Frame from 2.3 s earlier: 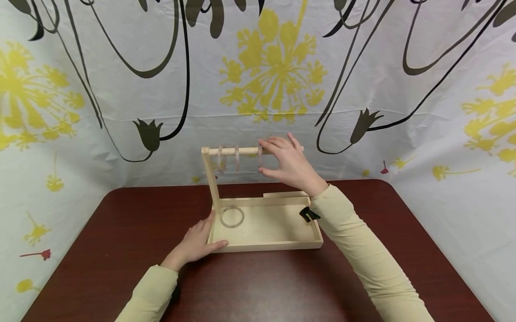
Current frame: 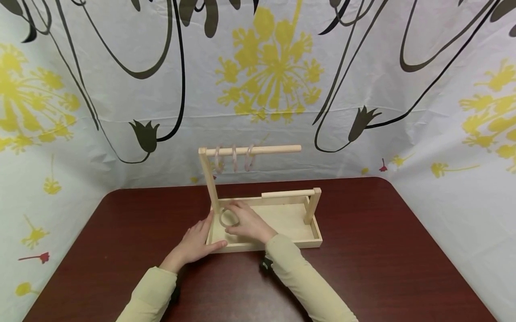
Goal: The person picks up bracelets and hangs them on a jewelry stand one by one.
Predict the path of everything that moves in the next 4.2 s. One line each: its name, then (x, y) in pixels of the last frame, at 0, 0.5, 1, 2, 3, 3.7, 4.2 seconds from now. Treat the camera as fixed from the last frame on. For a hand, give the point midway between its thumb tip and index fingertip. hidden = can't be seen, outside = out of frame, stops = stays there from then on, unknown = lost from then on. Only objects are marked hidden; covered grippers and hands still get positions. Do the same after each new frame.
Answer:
translucent pink bracelet: (230, 216) (229, 218) (227, 224) (234, 222) (272, 180) (296, 155) (277, 157)
right hand: (230, 218) (227, 218) (229, 225) (234, 222) (273, 181) (295, 153) (278, 157)

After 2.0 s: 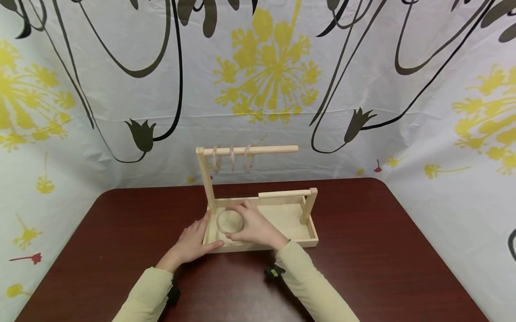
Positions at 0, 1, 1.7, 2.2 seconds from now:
translucent pink bracelet: (231, 222) (270, 180) (293, 155) (274, 157)
right hand: (231, 222) (270, 181) (293, 154) (275, 157)

